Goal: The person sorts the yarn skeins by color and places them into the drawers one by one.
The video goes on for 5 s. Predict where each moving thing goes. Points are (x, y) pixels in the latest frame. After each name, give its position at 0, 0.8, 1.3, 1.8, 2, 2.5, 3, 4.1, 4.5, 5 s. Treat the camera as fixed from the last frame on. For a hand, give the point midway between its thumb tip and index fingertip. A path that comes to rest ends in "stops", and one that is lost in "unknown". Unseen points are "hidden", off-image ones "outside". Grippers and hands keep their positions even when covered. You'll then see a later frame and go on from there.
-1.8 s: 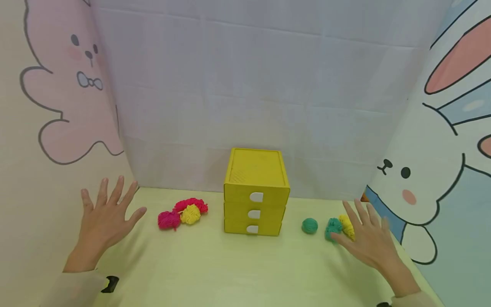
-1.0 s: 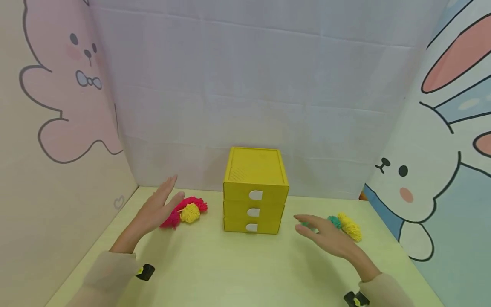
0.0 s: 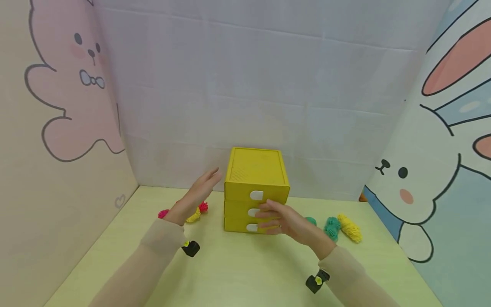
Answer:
top yellow drawer with white handle: (256, 193) (256, 193) (256, 191) (256, 191) (256, 191) (257, 195) (258, 201) (258, 212) (258, 215) (259, 216)
left hand: (219, 170) (232, 162) stops
right hand: (261, 205) (251, 197) (251, 196) (251, 196) (251, 196) (251, 201) (251, 209) (251, 223) (250, 227) (255, 230)

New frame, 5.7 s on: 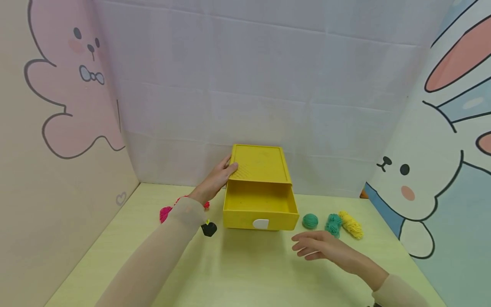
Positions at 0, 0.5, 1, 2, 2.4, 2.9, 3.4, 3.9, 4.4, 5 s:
round green yarn ball: (310, 222) (310, 222) (310, 222) (315, 216) (315, 199) (289, 182) (251, 192) (244, 198) (242, 202) (241, 203)
right hand: (295, 239) (316, 231) (309, 219) (309, 215) (308, 200) (283, 185) (244, 194) (237, 200) (236, 203) (257, 193)

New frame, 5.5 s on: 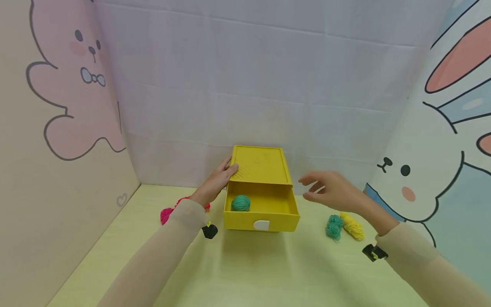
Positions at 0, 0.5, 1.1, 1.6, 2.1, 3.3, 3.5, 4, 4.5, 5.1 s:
oblong green yarn skein: (334, 227) (334, 227) (334, 227) (335, 227) (331, 225) (315, 227) (317, 219) (316, 194) (295, 190) (274, 203)
right hand: (300, 190) (323, 209) (342, 218) (341, 222) (331, 222) (313, 224) (315, 218) (312, 193) (291, 188) (270, 201)

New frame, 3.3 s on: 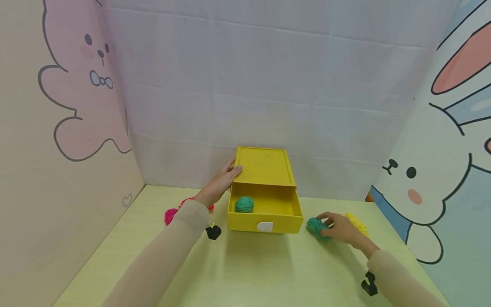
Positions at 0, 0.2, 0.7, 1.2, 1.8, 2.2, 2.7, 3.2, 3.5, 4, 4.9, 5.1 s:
oblong green yarn skein: (318, 229) (320, 220) (318, 196) (298, 191) (277, 204) (272, 205) stops
right hand: (317, 226) (318, 219) (315, 194) (294, 189) (273, 202) (269, 206) (274, 198) (295, 191) (305, 198) (313, 217) (284, 245) (276, 242)

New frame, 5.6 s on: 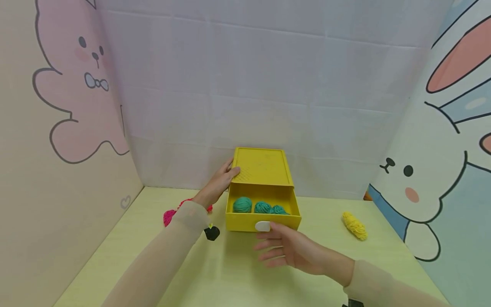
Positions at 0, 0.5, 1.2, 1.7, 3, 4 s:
top yellow drawer with white handle: (263, 217) (261, 212) (262, 198) (261, 193) stops
middle yellow drawer with white handle: hidden hidden (248, 211) (248, 211) (248, 211) (258, 209)
right hand: (260, 231) (256, 224) (258, 205) (257, 199) (267, 206) (257, 215)

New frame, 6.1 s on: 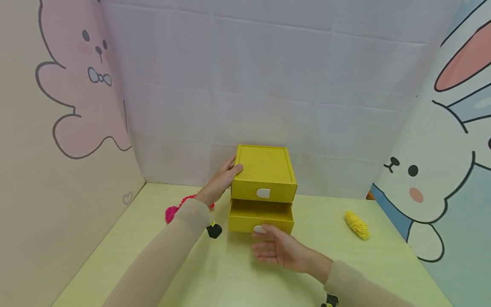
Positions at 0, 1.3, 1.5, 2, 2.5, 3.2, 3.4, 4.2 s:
middle yellow drawer with white handle: (261, 220) (261, 230) stops
right hand: (256, 231) (255, 245) (255, 246) (268, 251) (304, 252) (338, 222) (345, 215) (352, 220)

